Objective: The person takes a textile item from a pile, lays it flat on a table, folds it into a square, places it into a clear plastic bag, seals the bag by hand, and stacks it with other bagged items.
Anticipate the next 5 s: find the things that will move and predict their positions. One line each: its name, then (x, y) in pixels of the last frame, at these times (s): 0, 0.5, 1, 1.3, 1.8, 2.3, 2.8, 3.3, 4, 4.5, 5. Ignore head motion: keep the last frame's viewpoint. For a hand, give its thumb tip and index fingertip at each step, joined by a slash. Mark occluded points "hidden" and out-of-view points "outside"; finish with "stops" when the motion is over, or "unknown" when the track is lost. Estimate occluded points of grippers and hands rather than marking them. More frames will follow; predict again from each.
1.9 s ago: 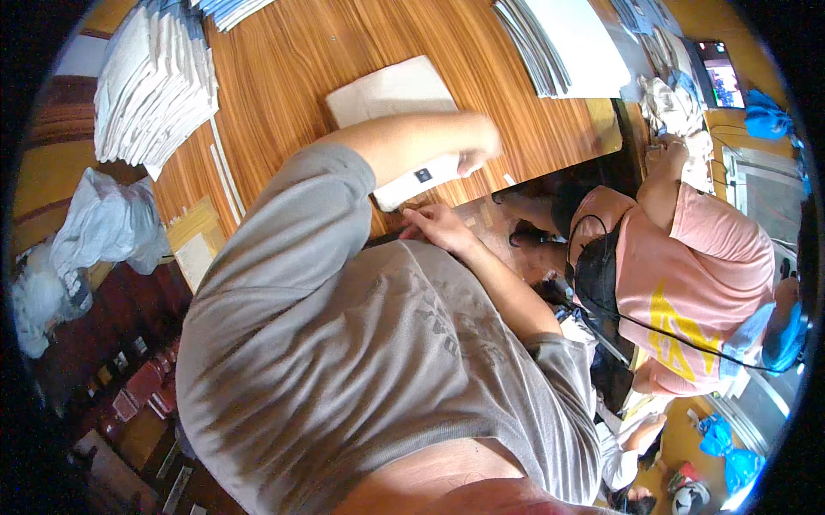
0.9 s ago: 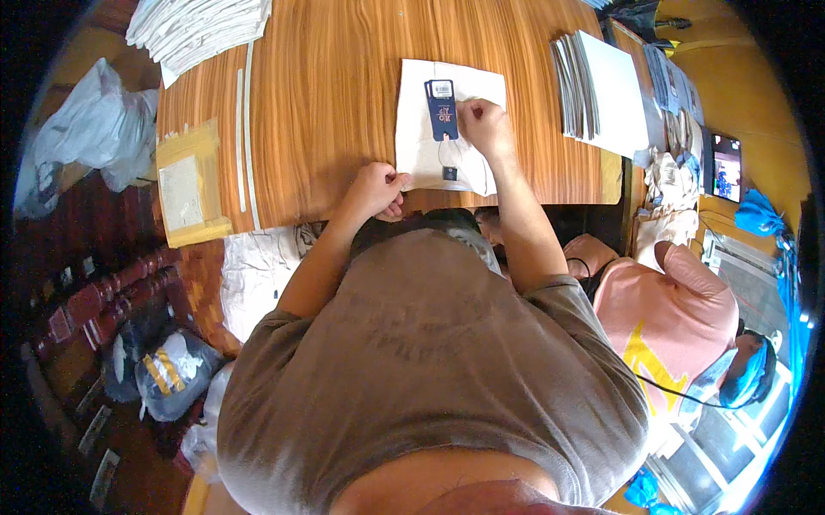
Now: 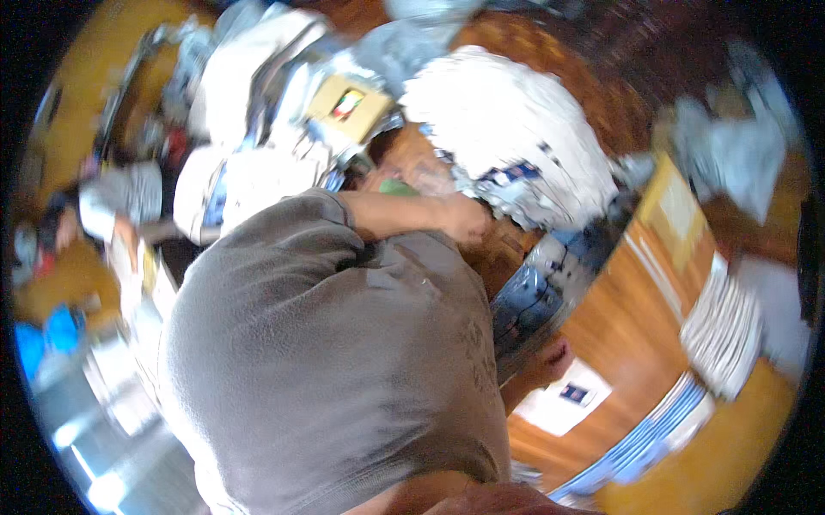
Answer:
bundle of clear plastic bags: (309, 88) (309, 88) (319, 93) (303, 87) (322, 55) (433, 160) (598, 368) (637, 373) (673, 387) (652, 391) (646, 390)
single clear plastic bag: hidden hidden hidden hidden hidden hidden hidden hidden hidden (698, 416) (616, 480)
left hand: (479, 241)/(471, 230) (300, 123)/(285, 123) (311, 118)/(301, 117) (294, 119)/(291, 114) (313, 82)/(314, 78) (437, 141)/(445, 161) (531, 326)/(627, 310) (606, 354)/(662, 344) (648, 363)/(666, 370) (642, 367)/(675, 400) (657, 393)/(659, 393)
right hand: (559, 341)/(561, 341) (461, 196)/(465, 195) (500, 297)/(502, 299) (478, 236)/(479, 242) (368, 101)/(394, 75) (439, 193)/(446, 156) (547, 373)/(584, 374) (590, 382)/(632, 393) (674, 411)/(672, 416) (702, 435)/(704, 434) outside

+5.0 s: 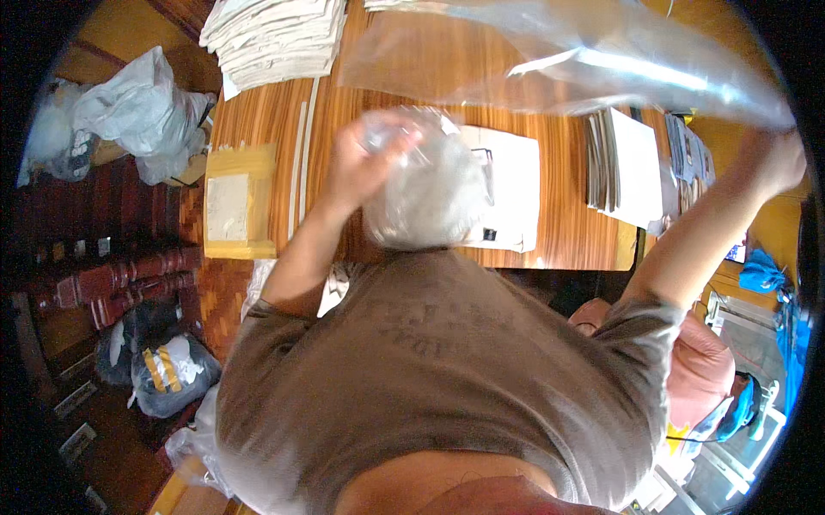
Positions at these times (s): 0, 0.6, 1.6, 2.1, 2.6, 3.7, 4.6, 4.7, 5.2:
bundle of clear plastic bags: (425, 183) (516, 55) stops
single clear plastic bag: (567, 62) (563, 239) (497, 142) (508, 112) (509, 113) (512, 129) (493, 103) (490, 105) (493, 117)
left hand: (417, 138)/(415, 125) (568, 102)/(578, 108) (498, 105)/(484, 102) (465, 114)/(463, 117) (475, 114)/(471, 109) (467, 137)/(464, 137) (451, 126)/(443, 126) (448, 137)/(441, 137) (450, 159)/(441, 159)

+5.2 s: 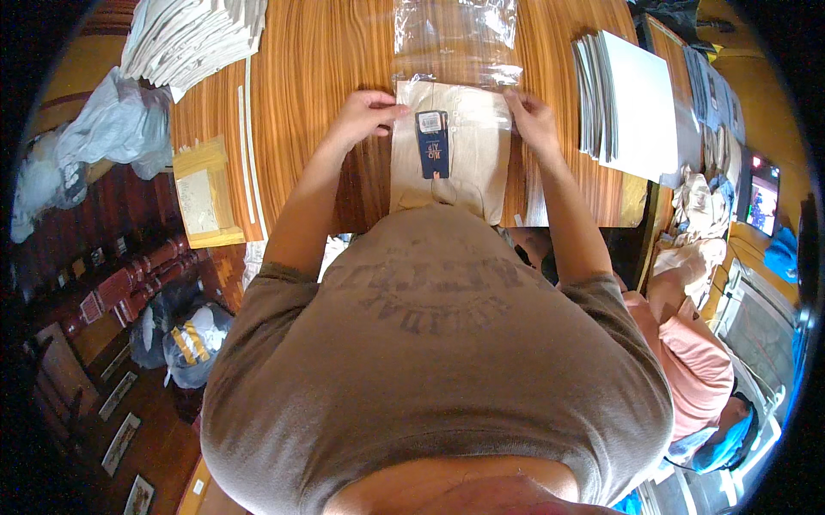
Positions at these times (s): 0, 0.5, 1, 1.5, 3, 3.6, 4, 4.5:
folded cream shirt with navy tag: (450, 152) (448, 144) (449, 146) (447, 148) (374, 116) (227, 214) (318, 141) (334, 104)
single clear plastic bag: (456, 54) (448, 59) (456, 65) (452, 132) (401, 118) (373, 161) (361, 132) (360, 101)
left hand: (406, 109)/(400, 110) (416, 103)/(409, 103) (409, 109)/(407, 109) (403, 142)/(398, 115) (427, 197)/(426, 166) (307, 81)/(323, 77) (401, 146)/(386, 109) (416, 133)/(429, 110)
right hand: (506, 94)/(506, 103) (512, 93)/(508, 96) (523, 114)/(515, 131) (503, 152)/(513, 132) (432, 135)/(429, 160) (429, 191)/(489, 119) (424, 155)/(420, 156) (435, 154)/(434, 134)

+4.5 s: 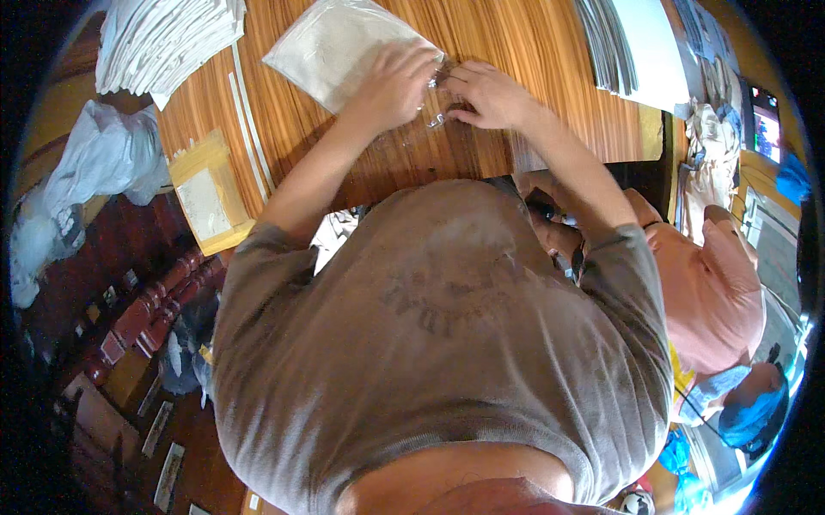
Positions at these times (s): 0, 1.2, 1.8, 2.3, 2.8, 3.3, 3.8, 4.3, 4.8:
folded cream shirt with navy tag: (352, 57) (365, 50) (375, 52) (377, 55) (380, 56) (370, 59) (367, 80) (378, 84) (368, 88)
single clear plastic bag: (365, 64) (373, 59) (382, 61) (383, 63) (385, 63) (377, 68) (376, 88) (392, 98) (369, 90)
left hand: (429, 88)/(439, 63) (449, 103)/(475, 78) (449, 106)/(481, 83) (459, 104)/(486, 84) (460, 107)/(485, 84) (447, 106)/(469, 75) (448, 138)/(460, 84) (402, 192)/(398, 154) (333, 130)/(346, 126)
right hand: (454, 106)/(449, 86) (469, 133)/(455, 124) (446, 142)/(443, 135) (428, 162)/(421, 151) (413, 171)/(403, 160) (464, 137)/(451, 129) (475, 120)/(466, 109) (494, 131)/(490, 122) (428, 56)/(428, 57)

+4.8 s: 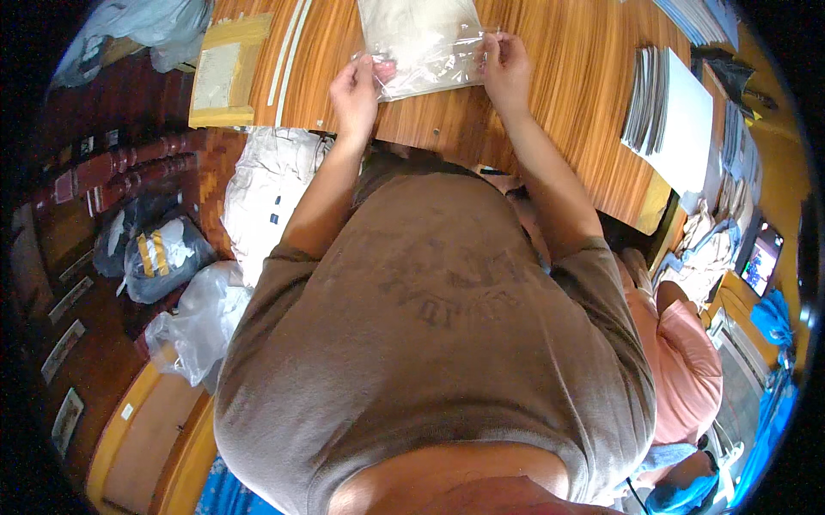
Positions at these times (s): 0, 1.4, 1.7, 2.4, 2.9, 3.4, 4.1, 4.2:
folded cream shirt with navy tag: (420, 39) (441, 25) (448, 67) (463, 66) stops
single clear plastic bag: (420, 41) (441, 25) (448, 67) (463, 66) stops
left hand: (369, 58)/(382, 62) (438, 54)/(438, 15) (438, 48)/(457, 12) (461, 77)/(473, 44) (459, 77)/(469, 46) (462, 77)/(472, 46) (434, 103)/(423, 44) (435, 107)/(425, 43)
right hand: (488, 39)/(486, 42) (504, 25)/(530, 9) (473, 66)/(482, 39) (471, 63)/(488, 36) (470, 63)/(486, 36) (471, 64)/(486, 35) (436, 40)/(448, 14) (444, 29)/(460, 6)

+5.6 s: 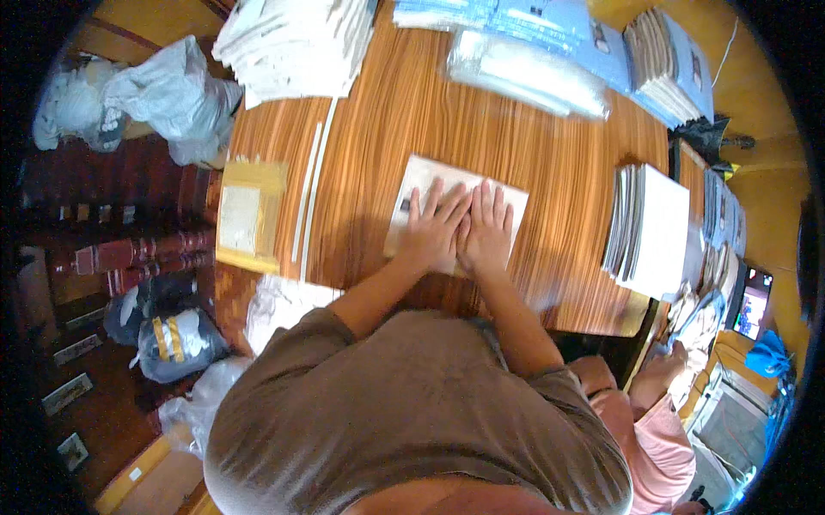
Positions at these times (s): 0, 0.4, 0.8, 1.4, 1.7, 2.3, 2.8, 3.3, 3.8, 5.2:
folded cream shirt with navy tag: (456, 219) (458, 217) (443, 226) outside outside stops
single clear plastic bag: (456, 219) (458, 217) (443, 226) outside outside stops
left hand: (463, 225)/(468, 194) (446, 269)/(456, 224) (408, 232)/(386, 210) (421, 72)/(419, 61) (420, 31)/(402, 18) (428, 12)/(388, 0) outside outside/(413, 12) outside (473, 50)/(467, 48)
right hand: (466, 217)/(480, 189) (476, 240)/(485, 206) (478, 246)/(506, 228) outside outside outside outside outside outside (585, 85)/(590, 89)

